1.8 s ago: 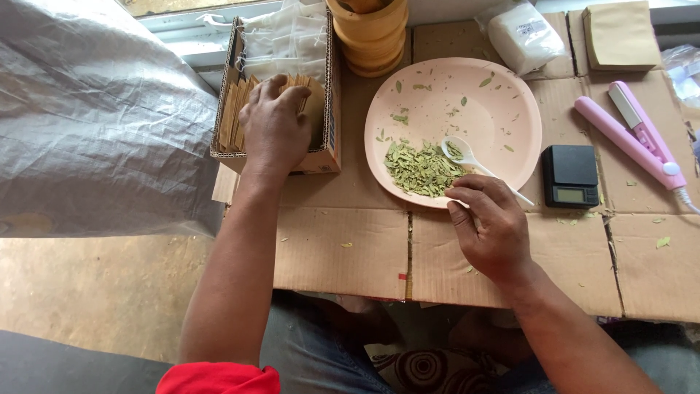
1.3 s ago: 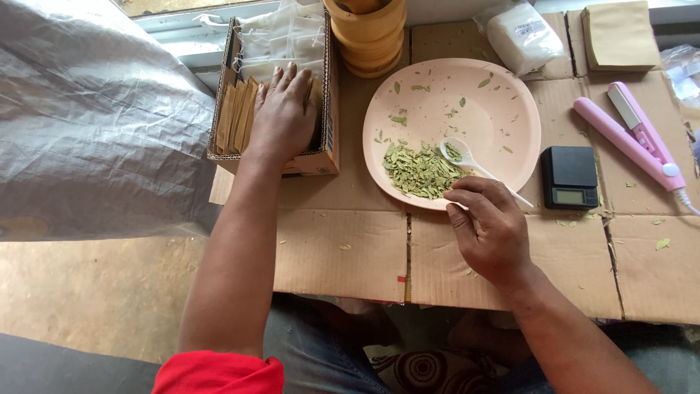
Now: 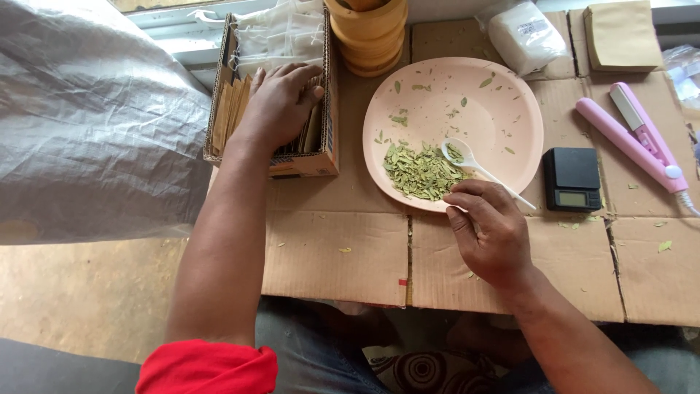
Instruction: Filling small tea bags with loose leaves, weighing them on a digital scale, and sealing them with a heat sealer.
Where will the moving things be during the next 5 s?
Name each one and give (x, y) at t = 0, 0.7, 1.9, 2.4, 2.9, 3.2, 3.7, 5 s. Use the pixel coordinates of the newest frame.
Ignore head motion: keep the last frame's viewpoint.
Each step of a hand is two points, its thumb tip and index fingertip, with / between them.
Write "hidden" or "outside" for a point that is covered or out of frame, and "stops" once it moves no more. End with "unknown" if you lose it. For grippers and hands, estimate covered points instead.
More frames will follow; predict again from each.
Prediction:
left hand: (319, 90)/(322, 68) (305, 91)/(313, 74) (313, 86)/(313, 61) (295, 128)/(287, 107) (353, 201)/(356, 190) (363, 205)/(363, 187) (337, 162)/(338, 152) (303, 60)/(301, 50)

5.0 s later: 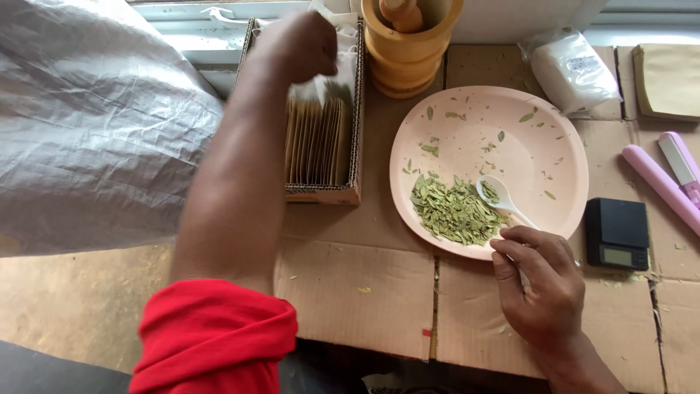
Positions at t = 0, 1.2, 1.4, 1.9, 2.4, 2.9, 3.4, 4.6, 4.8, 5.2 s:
small white filled tea bag: (326, 79) (525, 205) (573, 207) (659, 216) (693, 224) (676, 230) (642, 221) (635, 216) stops
left hand: (331, 76)/(329, 65) (503, 161)/(512, 152) (547, 170)/(560, 164) (625, 184)/(647, 179) (657, 189)/(683, 186) (652, 195)/(669, 187) (631, 187)/(640, 177) (425, 239)/(427, 233) stops
right hand: (498, 250)/(497, 241) (656, 250)/(658, 232) (651, 270)/(657, 249) (650, 274)/(653, 256) (670, 276)/(686, 253) (678, 277)/(696, 255) (677, 275)/(691, 255) (669, 268)/(681, 254) (669, 268)/(681, 254) (666, 264)/(674, 251)

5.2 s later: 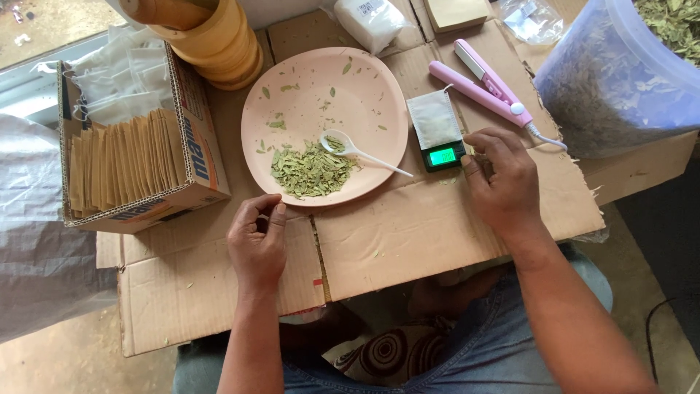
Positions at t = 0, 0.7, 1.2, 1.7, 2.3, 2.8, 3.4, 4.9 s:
small white filled tea bag: (434, 119) (433, 120) (409, 60) (412, 104) (396, 127) (376, 154) (303, 217) (305, 233)
left hand: (279, 204)/(279, 197) (281, 207)/(280, 199) (282, 206)/(281, 200) (282, 205)/(281, 199) (295, 200)/(290, 190) (362, 160)/(360, 154) (285, 224)/(285, 218) (291, 233)/(289, 228)
right hand: (468, 148)/(467, 135) (435, 80)/(431, 81) (443, 47)/(431, 28) (443, 53)/(436, 29) (419, 85)/(405, 62) (386, 114)/(366, 99) (476, 122)/(464, 114) (487, 148)/(465, 144)

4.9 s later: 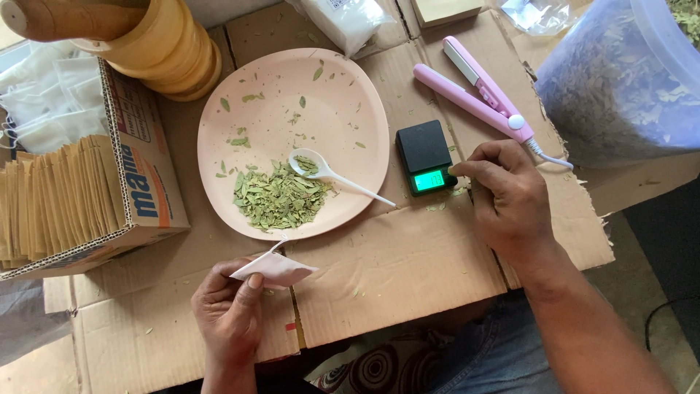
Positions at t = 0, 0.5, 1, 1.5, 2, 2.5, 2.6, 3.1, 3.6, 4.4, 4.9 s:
right hand: (480, 172)/(455, 168) (478, 177)/(450, 179) stops

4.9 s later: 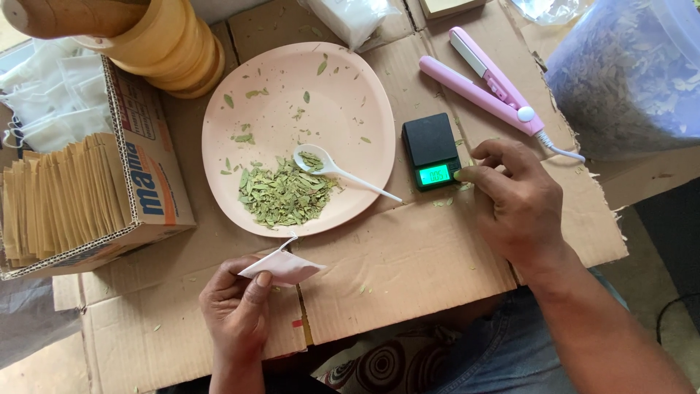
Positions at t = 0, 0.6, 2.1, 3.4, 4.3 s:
small white filled tea bag: (283, 267) (283, 268) (284, 267) (338, 211) (438, 178)
left hand: (266, 273)/(265, 266) (265, 275)/(264, 268) (267, 274)/(265, 265) (324, 212)/(314, 198) (402, 176)/(394, 159)
right hand: (482, 177)/(461, 175) (481, 179)/(460, 172) (487, 178)/(455, 166) (486, 159)/(475, 143) (438, 159)/(444, 167)

